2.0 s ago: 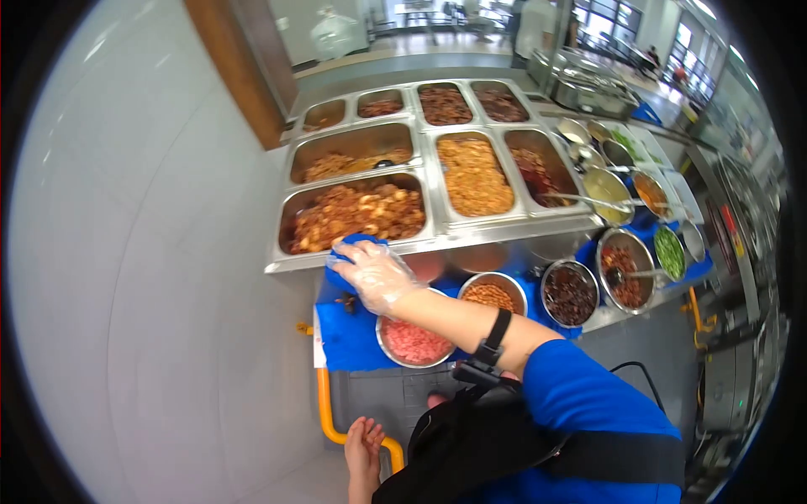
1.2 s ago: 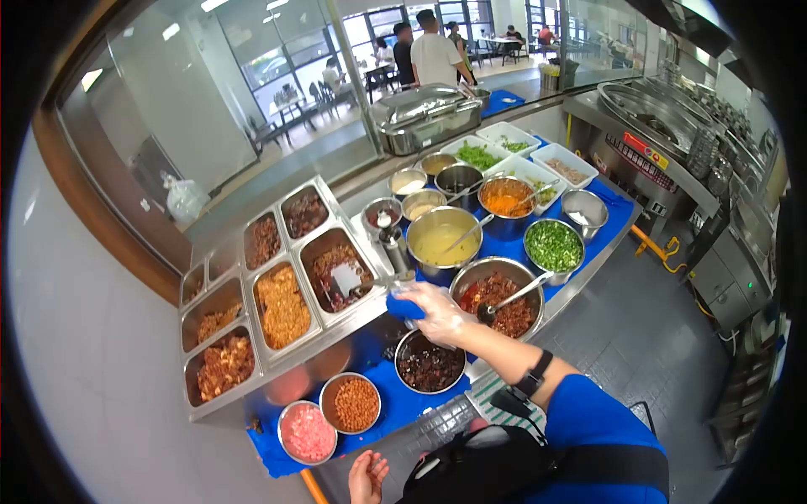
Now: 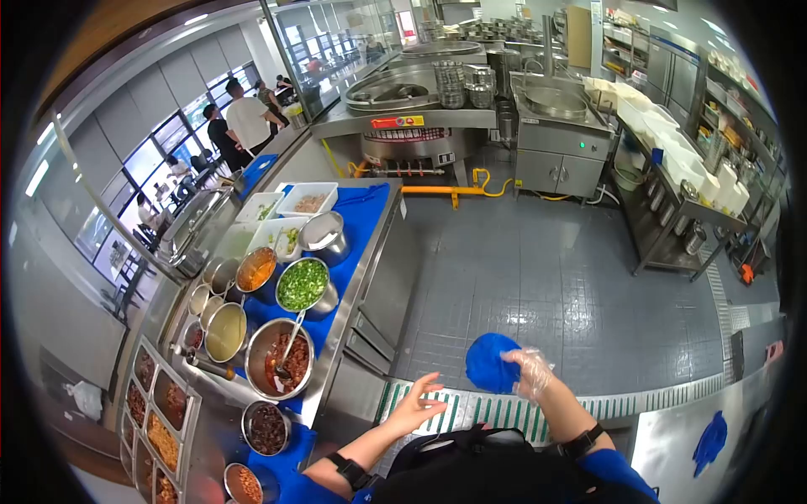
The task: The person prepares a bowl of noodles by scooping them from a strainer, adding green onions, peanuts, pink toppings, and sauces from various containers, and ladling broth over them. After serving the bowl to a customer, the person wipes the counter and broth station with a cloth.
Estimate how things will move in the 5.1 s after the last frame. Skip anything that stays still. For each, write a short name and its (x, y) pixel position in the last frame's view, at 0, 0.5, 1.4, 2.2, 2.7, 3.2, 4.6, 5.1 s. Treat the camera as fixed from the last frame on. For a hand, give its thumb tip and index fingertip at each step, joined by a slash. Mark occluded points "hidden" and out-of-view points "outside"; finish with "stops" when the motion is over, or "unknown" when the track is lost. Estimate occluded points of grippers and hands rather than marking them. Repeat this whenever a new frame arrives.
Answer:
blue cleaning cloth: (493, 363) (533, 335) (500, 195) (505, 153) (492, 141) (438, 127) (397, 120) (396, 129)
left hand: (444, 405)/(438, 378) (517, 335)/(516, 329) (494, 196)/(498, 203) (489, 146)/(492, 150) (471, 131)/(479, 133) (429, 122)/(432, 126) (377, 104)/(380, 106) (396, 140)/(380, 144)
right hand: (503, 357)/(496, 348) (543, 334)/(542, 314) (508, 190)/(509, 196) (521, 158)/(514, 157) (508, 145)/(503, 146) (448, 124)/(441, 123) (405, 128)/(404, 137) (399, 114)/(400, 116)

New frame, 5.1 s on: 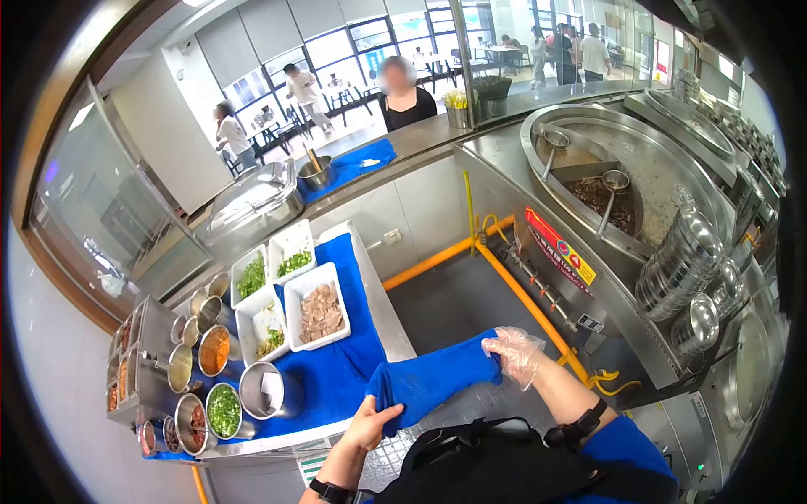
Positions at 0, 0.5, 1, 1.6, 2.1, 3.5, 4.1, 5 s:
blue cleaning cloth: (435, 379) (437, 391) (415, 402) (384, 404) (312, 369) (361, 375) (358, 374) (339, 386)
left hand: (402, 407)/(390, 376) (370, 392)/(376, 383) (350, 403)/(360, 388) (293, 399)/(305, 389) (243, 403)/(252, 392) (330, 421)/(323, 422) (329, 418)/(328, 418) (323, 411)/(325, 422)
right hand: (483, 344)/(484, 346) (479, 378)/(482, 364) (488, 384)/(494, 371) (454, 367)/(456, 351) (395, 350)/(385, 343) (410, 366)/(424, 358) (405, 349)/(414, 335) (362, 391)/(366, 385)

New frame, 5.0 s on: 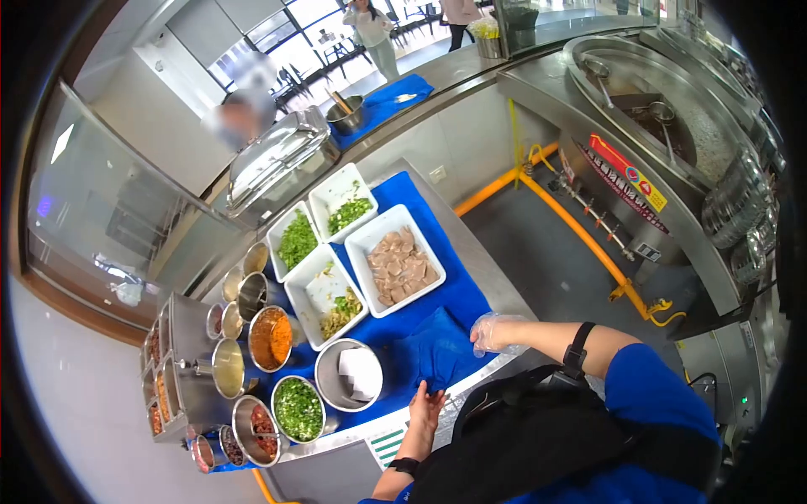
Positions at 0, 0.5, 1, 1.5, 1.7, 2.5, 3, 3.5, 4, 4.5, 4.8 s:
blue cleaning cloth: (441, 349) (444, 351) (432, 346) (469, 370) (459, 362) (471, 353) (462, 353) (474, 348) (439, 347) (431, 361) (429, 347)
left hand: (422, 382)/(426, 393) (439, 372)/(439, 358) (421, 357)/(406, 358) (461, 385)/(450, 379) (436, 369)/(422, 362) (451, 373)/(438, 373) (445, 371)/(441, 373) (455, 369)/(452, 375) (429, 353)/(431, 343) (416, 374)/(413, 379) (451, 356)/(440, 348)
right hand: (477, 349)/(476, 341) (468, 348)/(433, 328) (466, 343)/(454, 323) (504, 361)/(486, 352) (485, 339)/(474, 326) (592, 330)/(595, 327) (599, 331)/(600, 330) (598, 327)/(601, 331) (608, 330)/(607, 334) (605, 337)/(606, 340) (607, 327)/(607, 331)

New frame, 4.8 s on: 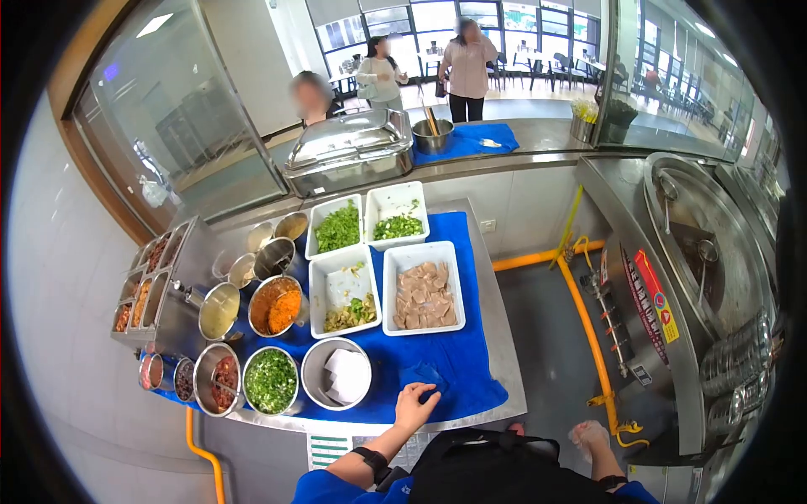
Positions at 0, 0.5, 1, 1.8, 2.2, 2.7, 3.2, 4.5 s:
right hand: (579, 427)/(577, 431) (580, 457)/(581, 457) (569, 450)/(570, 452) (566, 453)/(567, 451) (569, 459)/(568, 456) (569, 459)/(569, 458) (566, 460)/(569, 460) (566, 453)/(566, 456)

